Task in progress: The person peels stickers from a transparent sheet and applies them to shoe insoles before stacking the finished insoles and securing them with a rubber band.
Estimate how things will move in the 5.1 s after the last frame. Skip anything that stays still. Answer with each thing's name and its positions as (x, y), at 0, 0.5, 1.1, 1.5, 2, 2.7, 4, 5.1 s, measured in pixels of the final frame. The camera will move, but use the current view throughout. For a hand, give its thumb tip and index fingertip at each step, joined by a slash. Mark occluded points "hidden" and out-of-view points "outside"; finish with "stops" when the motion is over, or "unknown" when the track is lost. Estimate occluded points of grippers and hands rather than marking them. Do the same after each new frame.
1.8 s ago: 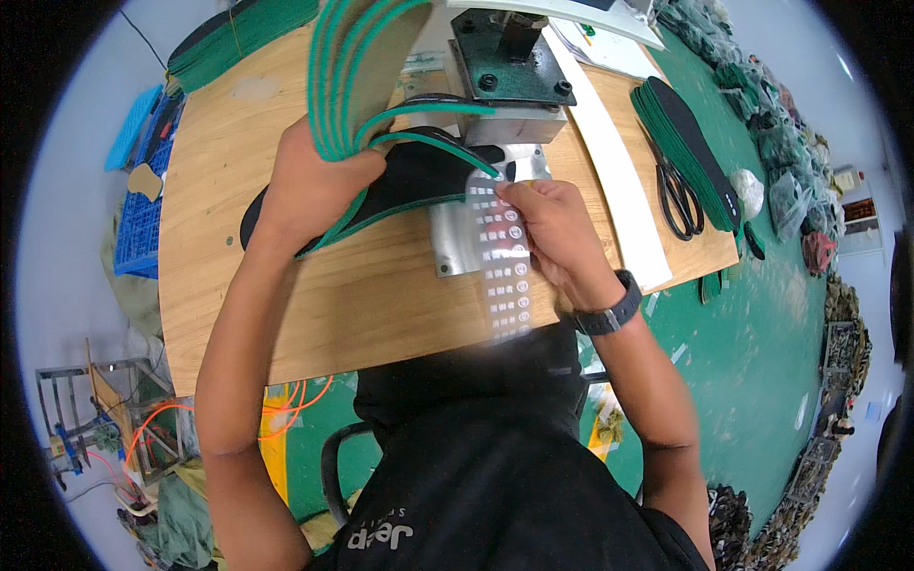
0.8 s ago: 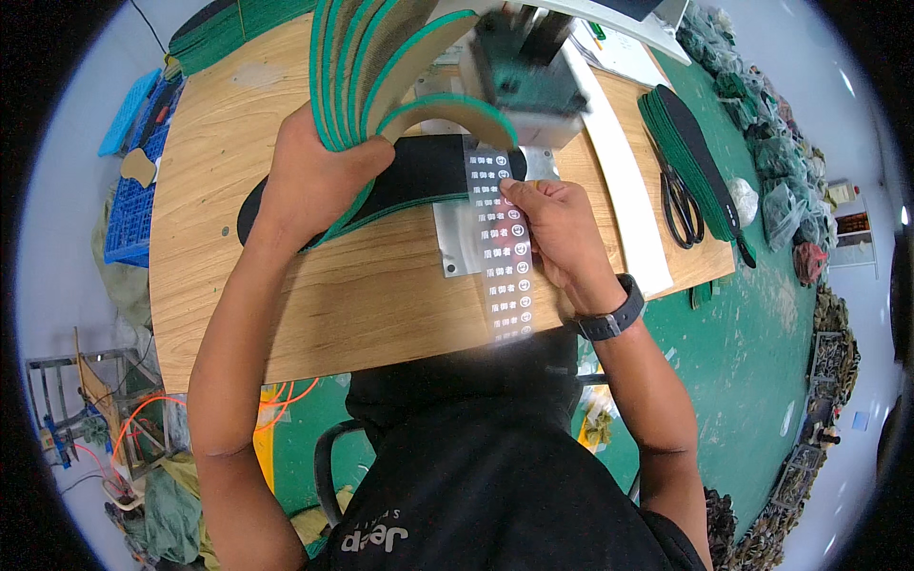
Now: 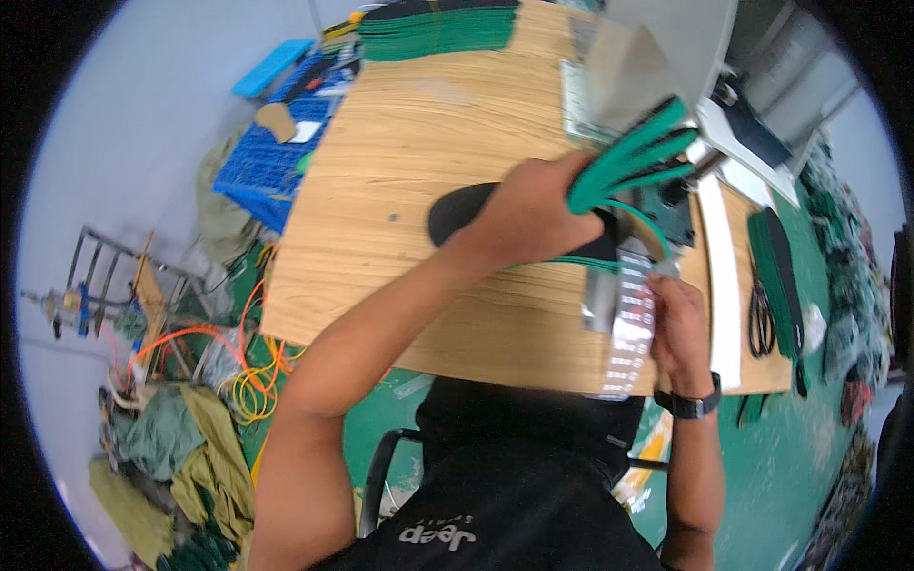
stack of black and green insoles: (578, 200) (576, 202) (580, 220) (590, 229) (573, 216) (568, 199) (567, 204) (584, 224)
transparent sticker sheet: (631, 317) (637, 300) (626, 312) (652, 323) (647, 325) (624, 312) (625, 311) (642, 325)
left hand: (596, 216)/(595, 175) (601, 210)/(597, 171) (589, 268)/(593, 179) (578, 262)/(599, 180) (568, 237)/(586, 180) (578, 201)/(574, 170) (582, 205)/(581, 167) (572, 248)/(595, 178)
right hand: (654, 277)/(644, 289) (656, 282)/(647, 286) (642, 282)/(635, 300) (680, 287)/(668, 297) (684, 275)/(669, 281) (642, 269)/(635, 293) (642, 280)/(635, 303) (667, 293)/(658, 316)

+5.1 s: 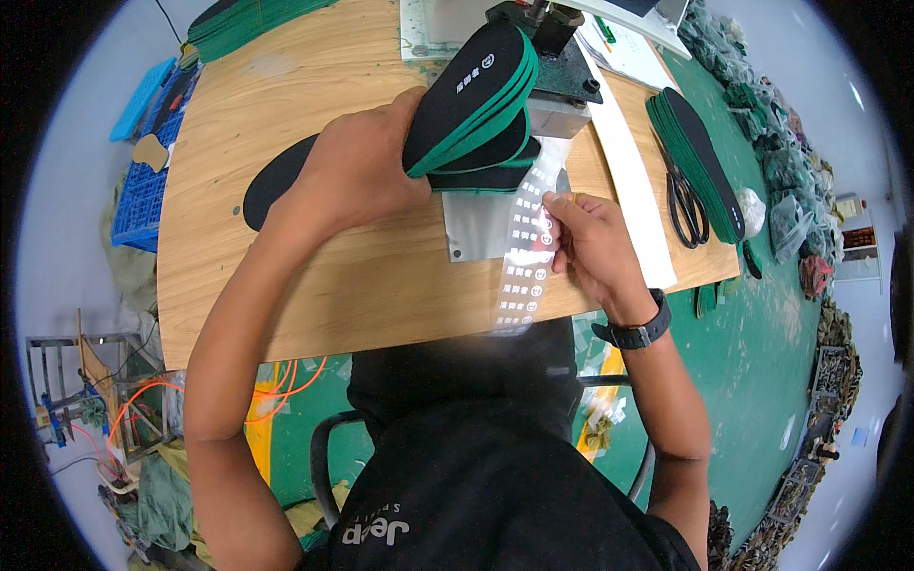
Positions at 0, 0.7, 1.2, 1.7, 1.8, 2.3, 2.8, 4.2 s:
stack of black and green insoles: (421, 146) (369, 139) (371, 139) (373, 141) (373, 142) (381, 146) (381, 139) (396, 138)
transparent sticker sheet: (528, 240) (498, 236) (501, 234) (499, 242) (499, 242) (491, 238) (496, 228) (522, 234)
left hand: (414, 176)/(423, 92) (372, 137)/(363, 104) (377, 137)/(372, 102) (380, 142)/(372, 104) (382, 144)/(373, 104) (379, 157)/(373, 101) (382, 146)/(376, 93) (396, 161)/(410, 92)
right hand: (550, 196)/(546, 225) (502, 186)/(506, 221) (503, 184)/(511, 221) (506, 184)/(512, 225) (506, 184)/(511, 226) (514, 197)/(516, 228) (518, 195)/(519, 226) (567, 179)/(556, 196)

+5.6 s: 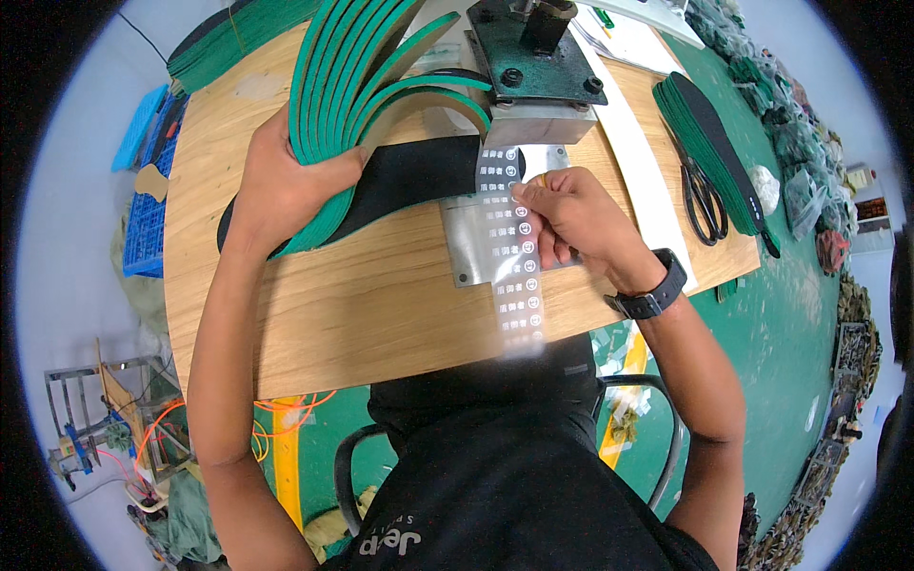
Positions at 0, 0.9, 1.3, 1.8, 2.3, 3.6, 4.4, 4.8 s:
stack of black and green insoles: (350, 150) (347, 168) (345, 168) (348, 170) (347, 170) (351, 167) (359, 161) (365, 158)
left hand: (360, 155)/(348, 121) (358, 174)/(342, 130) (356, 171)/(340, 126) (357, 170)/(343, 129) (360, 168)/(341, 132) (363, 168)/(349, 137) (368, 165)/(353, 133) (376, 166)/(368, 122)
right hand: (518, 194)/(526, 227) (513, 195)/(524, 235) (513, 197)/(526, 236) (511, 200)/(523, 233) (509, 199)/(523, 236) (509, 202)/(525, 237) (535, 212)/(534, 243) (537, 217)/(539, 245)

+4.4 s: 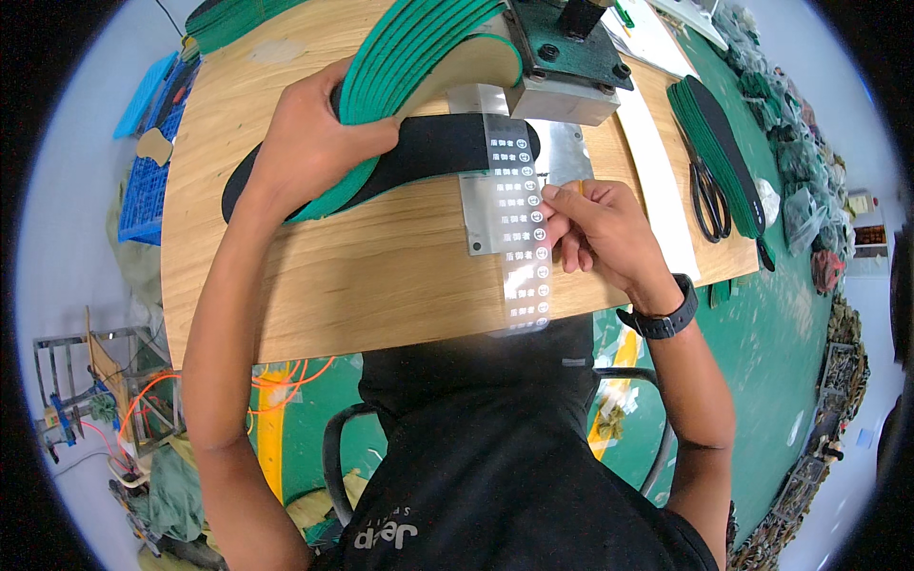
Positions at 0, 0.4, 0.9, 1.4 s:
stack of black and green insoles: (383, 121) (388, 119) (378, 139) (333, 184)
transparent sticker sheet: (518, 217) (528, 227) (617, 221) (666, 224)
left hand: (393, 125)/(379, 94) (400, 127)/(395, 86) (388, 169)/(367, 87) (307, 209)/(306, 149)
right hand: (551, 189)/(547, 220) (553, 194)/(552, 221) (648, 154)/(640, 157) outside

